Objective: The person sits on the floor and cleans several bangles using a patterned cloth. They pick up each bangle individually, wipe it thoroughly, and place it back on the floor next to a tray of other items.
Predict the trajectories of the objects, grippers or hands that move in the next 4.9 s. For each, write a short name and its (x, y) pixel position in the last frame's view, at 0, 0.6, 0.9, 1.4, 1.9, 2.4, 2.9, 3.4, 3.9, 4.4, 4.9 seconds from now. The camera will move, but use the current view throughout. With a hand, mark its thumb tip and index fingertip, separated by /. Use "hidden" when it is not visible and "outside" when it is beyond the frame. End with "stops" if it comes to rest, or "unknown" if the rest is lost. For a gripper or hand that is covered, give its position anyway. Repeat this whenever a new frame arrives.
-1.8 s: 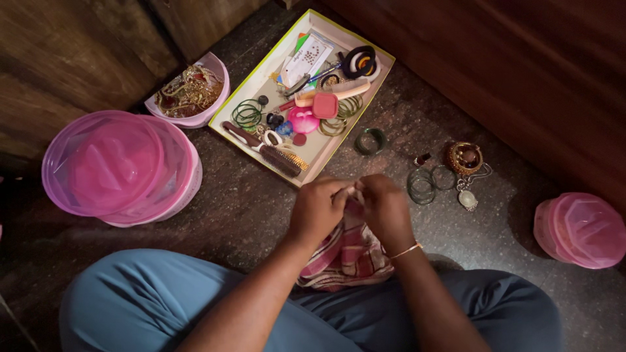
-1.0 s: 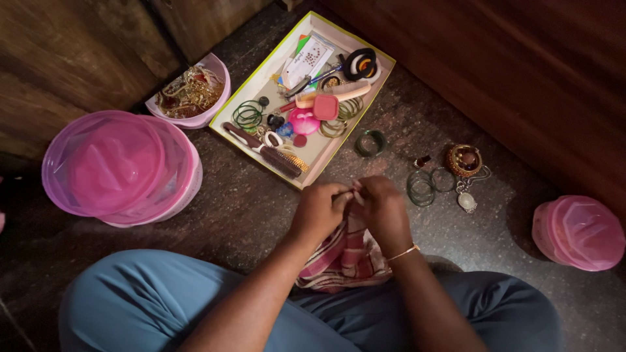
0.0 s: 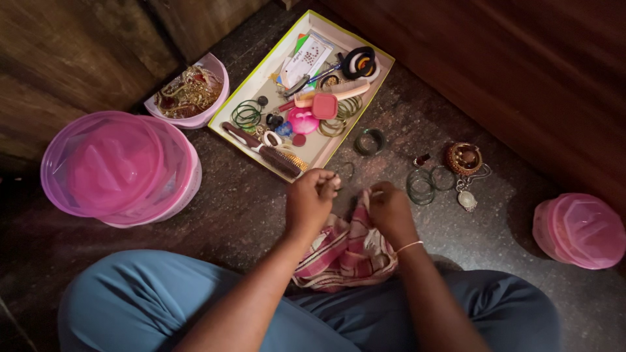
thin green bangle: (340, 175) (339, 185) (379, 168) (372, 142) (371, 141) (372, 139) hidden hidden hidden hidden hidden
thin green bangle: (420, 182) (420, 182) (420, 182) (420, 182) (420, 182) (420, 182) (420, 182) (420, 182) (433, 182) (348, 195) (340, 180)
left hand: (338, 180)/(335, 177) (331, 175)/(332, 172) (335, 173)/(333, 168) (339, 177)/(340, 172) (341, 176)/(341, 172) (342, 178)/(342, 172) (342, 180)/(343, 173) (338, 183)/(340, 176) (338, 189)/(340, 184) (336, 178)/(350, 170) (334, 178)/(333, 172)
right hand: (365, 196)/(368, 190) (349, 198)/(343, 188) (372, 178)/(366, 168) (377, 159)/(375, 153) (376, 156)/(371, 153) (374, 154)/(371, 151) (391, 158)/(388, 148) (426, 185)/(428, 187) (432, 182)/(435, 177) (358, 214)/(349, 204) (384, 190)/(387, 187)

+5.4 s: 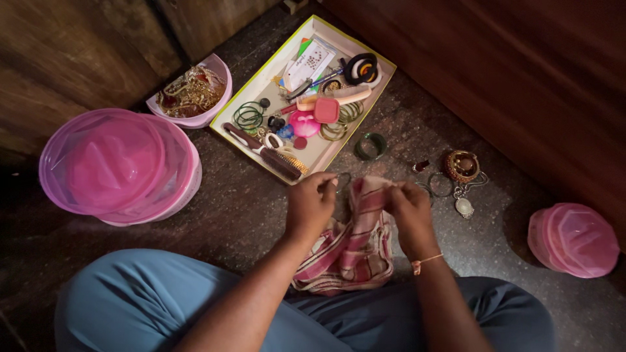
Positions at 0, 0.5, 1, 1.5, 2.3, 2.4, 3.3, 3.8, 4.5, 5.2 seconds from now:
pink and white checked cloth: (350, 242) (345, 251) (342, 256) (344, 254) (340, 261) (339, 259) (341, 258) (340, 257) (339, 255) (346, 253)
thin green bangle: (338, 185) (348, 194) (350, 195) (351, 195) (346, 194) (347, 193) (349, 193) (350, 194) (337, 177) (343, 174)
left hand: (335, 180)/(335, 174) (343, 192)/(346, 188) (336, 194)/(346, 187) (343, 194)/(343, 190) (337, 197)/(345, 185) (340, 193)/(343, 188) (344, 194)/(346, 188) (346, 193)/(345, 189) (334, 180)/(328, 178) (343, 183)/(336, 180)
right hand: (390, 187)/(383, 191) (357, 196)/(354, 187) (358, 204)/(359, 193) (359, 198)/(356, 198) (358, 199)/(354, 189) (355, 193)/(354, 188) (358, 196)/(357, 188) (360, 198)/(358, 189) (362, 202)/(368, 204) (350, 197)/(347, 186)

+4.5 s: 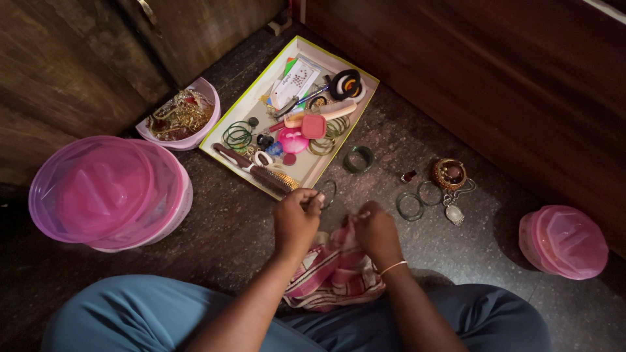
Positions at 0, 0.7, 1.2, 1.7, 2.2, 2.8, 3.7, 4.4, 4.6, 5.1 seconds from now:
thin green bangle: (325, 194) (329, 191) (329, 191) (359, 193) (361, 162) (358, 161) stops
left hand: (322, 197)/(316, 195) (330, 200)/(323, 197) (325, 198)/(320, 197) (327, 199)/(323, 192) (333, 205)/(328, 198) (333, 207)/(329, 199) stops
right hand: (352, 216)/(358, 218) (337, 213)/(335, 202) (337, 218)/(332, 206) (354, 211)/(350, 198) (366, 177)/(362, 172) (362, 177)/(358, 176) (353, 176)/(352, 169) (344, 174)/(350, 175) (343, 175)/(350, 174) (348, 175)/(351, 174)

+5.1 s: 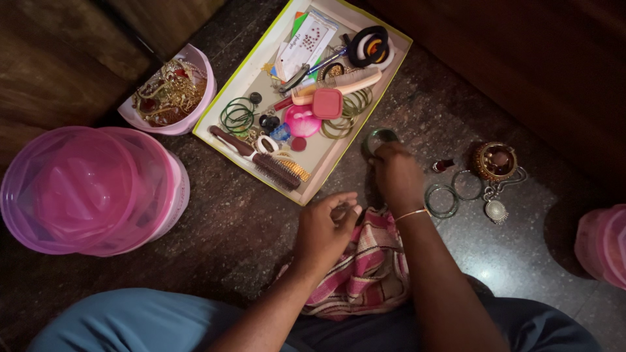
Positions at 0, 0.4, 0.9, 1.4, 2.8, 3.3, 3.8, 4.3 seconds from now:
right hand: (373, 158)/(377, 157) (374, 163)/(377, 157) (380, 162)/(381, 161) (376, 163)/(379, 159) (368, 166)/(394, 132) (377, 254)/(363, 216) (350, 262)/(337, 225) (348, 261)/(325, 230)

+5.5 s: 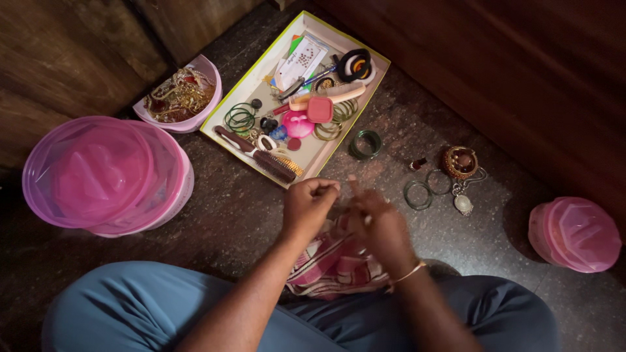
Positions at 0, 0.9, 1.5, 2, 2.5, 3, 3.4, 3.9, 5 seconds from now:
pink and white checked cloth: (335, 260) (335, 260) (335, 260) (335, 260) (335, 260) (335, 260) (343, 255) (344, 249) (337, 244)
thin green bangle: (418, 195) (414, 195) (363, 177) (416, 193) (421, 188) (335, 194) (335, 180) (328, 193) (342, 190)
thin green bangle: (418, 197) (414, 198) (363, 179) (417, 195) stops
right hand: (349, 214)/(350, 184) (402, 198)/(411, 201) (364, 196)/(367, 192) (396, 196)/(411, 199) (419, 190)/(421, 194) (344, 208)/(341, 194) (364, 200)/(374, 200) (371, 194)/(374, 188) (349, 197)/(347, 182)

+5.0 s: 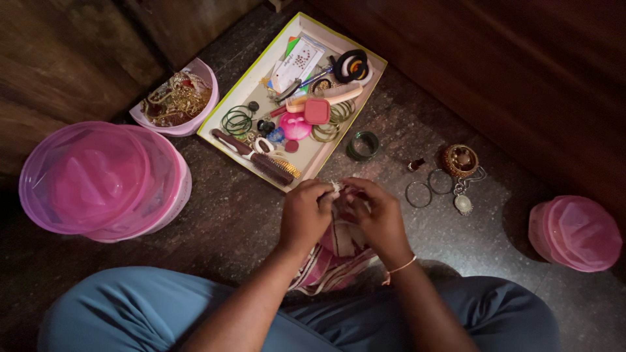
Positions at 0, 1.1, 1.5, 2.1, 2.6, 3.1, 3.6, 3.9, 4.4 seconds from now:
right hand: (347, 198)/(345, 182) (353, 193)/(355, 181) (352, 194)/(355, 190) (350, 196)/(349, 194) (350, 195)/(350, 194) (352, 196)/(351, 188) (354, 200)/(352, 189) (349, 202)/(346, 191) (351, 198)/(348, 195)

